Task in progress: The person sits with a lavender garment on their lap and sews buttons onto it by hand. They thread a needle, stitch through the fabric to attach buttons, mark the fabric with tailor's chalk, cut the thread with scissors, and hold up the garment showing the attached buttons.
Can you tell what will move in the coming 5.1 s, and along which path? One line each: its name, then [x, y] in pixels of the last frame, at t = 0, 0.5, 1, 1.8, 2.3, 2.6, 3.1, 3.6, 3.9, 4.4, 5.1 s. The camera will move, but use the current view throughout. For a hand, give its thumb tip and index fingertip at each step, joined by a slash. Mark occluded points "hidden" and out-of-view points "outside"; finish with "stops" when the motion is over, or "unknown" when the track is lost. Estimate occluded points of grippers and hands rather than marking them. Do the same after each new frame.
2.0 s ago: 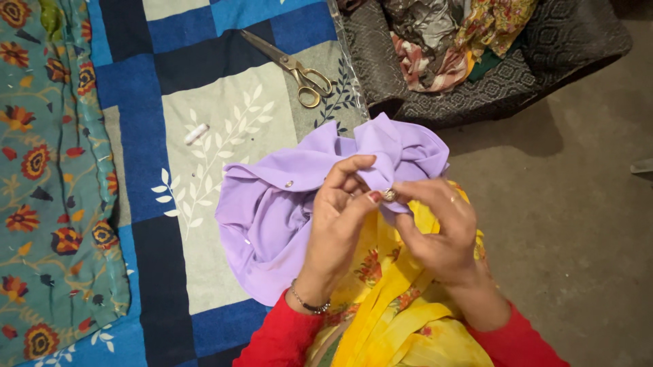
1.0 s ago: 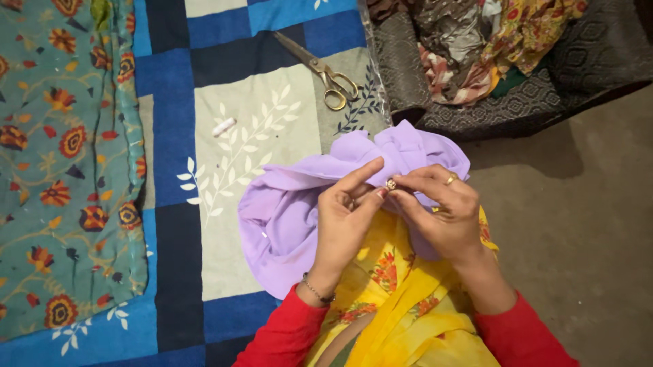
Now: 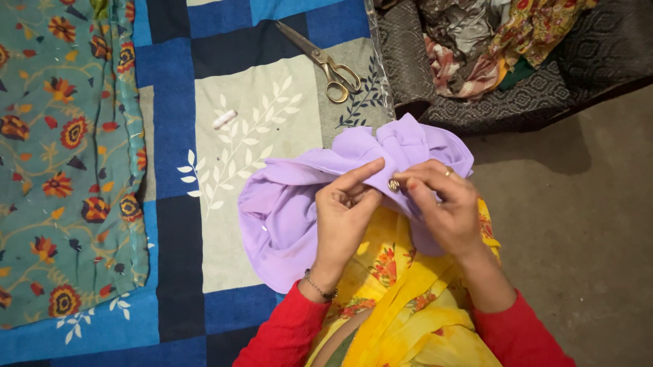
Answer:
lavender garment: [342, 178] [363, 184] [357, 173] [357, 173] [355, 174] [356, 174] [356, 174] [355, 174] [355, 174] [354, 168] [361, 168]
left hand: [377, 193]/[381, 161] [345, 178]/[334, 144] [368, 176]/[346, 136] [357, 183]/[326, 125] [375, 197]/[336, 132] [381, 202]/[341, 134] [374, 191]/[336, 129] [376, 193]/[339, 129] [376, 194]/[340, 129] [377, 194]/[338, 127] [374, 193]/[333, 118]
right hand: [409, 182]/[398, 176] [458, 227]/[456, 214] [380, 190]/[378, 174] [375, 193]/[380, 172] [399, 192]/[400, 202] [399, 196]/[406, 209] [394, 197]/[407, 182] [393, 201]/[408, 186] [392, 202]/[406, 188] [395, 202]/[410, 183] [388, 199]/[405, 160]

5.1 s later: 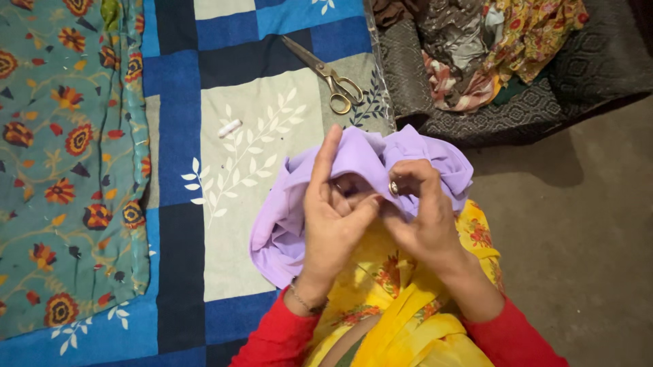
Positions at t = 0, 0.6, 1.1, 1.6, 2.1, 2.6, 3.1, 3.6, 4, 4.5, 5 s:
lavender garment: [359, 175] [355, 179] [354, 174] [352, 178] [352, 181] [350, 175] [351, 172] [344, 188] [362, 198] stops
white thread spool: [230, 128] [230, 128] [230, 128] [230, 128] [230, 128] [230, 128] [230, 128] [230, 128] [264, 117] [346, 147] [371, 160]
left hand: [372, 200]/[333, 128] [324, 156]/[278, 101] [331, 180]/[276, 103] [336, 179]/[285, 111] [323, 156]/[305, 123] [382, 199]/[384, 183] [391, 203]/[372, 184] [245, 131]/[240, 120] [267, 119]/[264, 103] [347, 155]/[355, 124] [375, 172]/[373, 140]
right hand: [386, 206]/[401, 169] [406, 215]/[390, 192] [445, 195]/[443, 196] [431, 213]/[422, 205] [433, 192]/[439, 175] [413, 201]/[413, 185] [409, 210]/[411, 192] [342, 174]/[339, 171] [351, 173]/[345, 168] [379, 143]/[369, 127] [396, 151]/[381, 140]

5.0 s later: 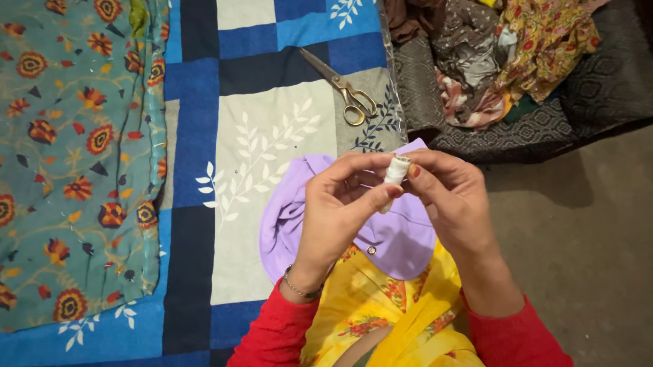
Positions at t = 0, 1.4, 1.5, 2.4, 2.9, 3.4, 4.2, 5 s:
white thread spool: [394, 178] hidden hidden [376, 186] [378, 187] [381, 170] [419, 176] [411, 177]
left hand: [395, 190]/[393, 158] [406, 180]/[407, 167] [403, 176]/[405, 166] [396, 175]/[398, 167] [398, 177]/[399, 172] [362, 141]/[370, 144] [379, 159]/[390, 166] [387, 173]/[395, 166]
right hand: [416, 170]/[400, 158] [432, 161]/[423, 163] [432, 160]/[423, 160] [513, 145]/[518, 138] [498, 148]/[501, 155] [468, 176]/[476, 156] [428, 179]/[427, 164] [415, 181]/[415, 172]

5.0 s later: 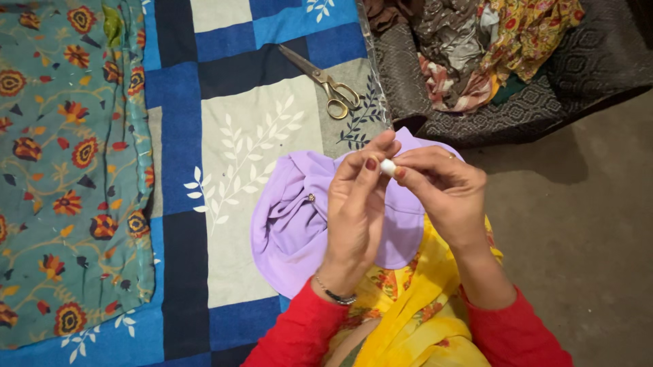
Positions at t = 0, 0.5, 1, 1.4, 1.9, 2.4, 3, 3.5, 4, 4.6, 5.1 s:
white thread spool: [388, 167] [367, 192] [393, 224] [401, 224] [353, 213] [356, 208] [360, 199] [353, 202] [354, 213] [357, 215] [359, 217]
sewing needle: hidden hidden hidden hidden [430, 159] [424, 170] [416, 183] [424, 190] [433, 198] [428, 203] [430, 204]
left hand: [368, 166]/[376, 158] [342, 149]/[349, 148] [381, 171]/[382, 178] [367, 188]/[376, 189] [335, 169]/[347, 167] [403, 182]/[404, 164] [413, 194]/[414, 173] [401, 182]/[398, 176] [418, 210]/[412, 189] [425, 217]/[420, 202] [429, 219]/[423, 205]
right hand: [398, 172]/[398, 163] [407, 184]/[402, 181] [409, 168]/[404, 159] [419, 148]/[412, 149] [453, 149]/[447, 146] [418, 162]/[415, 160] [435, 177]/[426, 131] [409, 193]/[412, 180] [441, 202]/[453, 193] [432, 215]/[452, 190] [436, 215]/[457, 190]

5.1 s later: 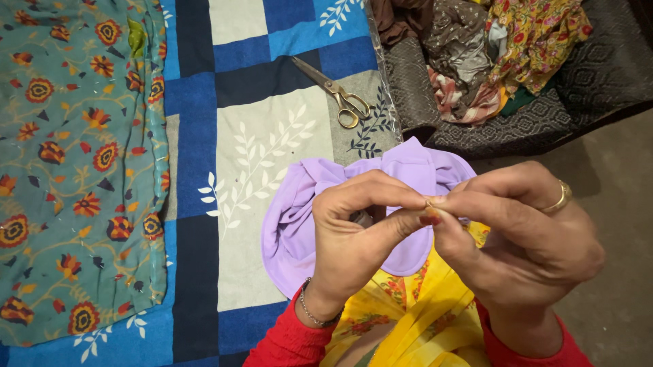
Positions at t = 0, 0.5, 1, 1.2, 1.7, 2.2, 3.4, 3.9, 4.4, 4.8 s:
left hand: [429, 220]/[422, 206] [428, 220]/[422, 206] [428, 221]/[422, 207] [428, 221]/[422, 209] [426, 219]/[419, 210] [427, 220]/[420, 209] [423, 217]/[417, 207] [416, 211]/[414, 202] [409, 205]/[413, 195] [408, 204]/[412, 195]
right hand: [434, 215]/[452, 190] [434, 215]/[452, 191] [433, 217]/[452, 192] [432, 215]/[452, 194] [433, 212]/[453, 194] [432, 213]/[452, 194] [430, 211]/[445, 197] [417, 217]/[443, 186] [423, 209]/[437, 185] [420, 203]/[435, 187]

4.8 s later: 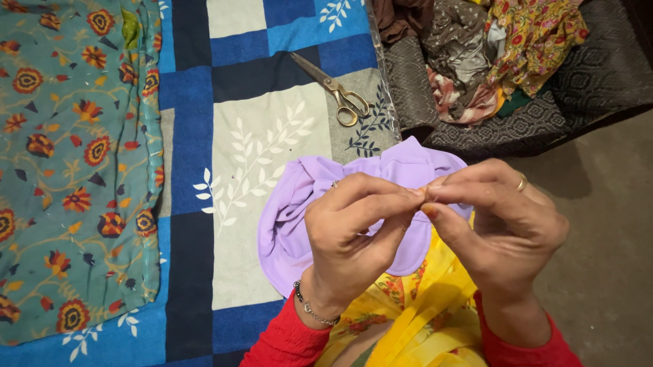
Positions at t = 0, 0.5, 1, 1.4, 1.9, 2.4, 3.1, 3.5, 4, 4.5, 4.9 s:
white thread spool: hidden hidden [344, 204] [324, 182] [302, 189] [269, 187] [210, 169] [318, 157] [370, 139] [349, 133] [333, 128]
left hand: [412, 203]/[417, 194] [394, 196]/[401, 187] [357, 164]/[360, 162] [312, 165]/[318, 160] [282, 169]/[288, 164] [247, 165]/[251, 163] [216, 154]/[217, 154] [344, 158]/[344, 152] [405, 137]/[402, 128] [366, 124]/[371, 153] [319, 97]/[341, 140]
right hand: [424, 202]/[439, 186] [476, 161]/[465, 165] [513, 122]/[506, 127] [502, 128]/[501, 131] [515, 126]/[515, 129] [529, 120]/[528, 124] [574, 126]/[576, 128] [438, 142]/[445, 116] [426, 131]/[418, 130] [471, 110]/[463, 113] [539, 99]/[531, 99]

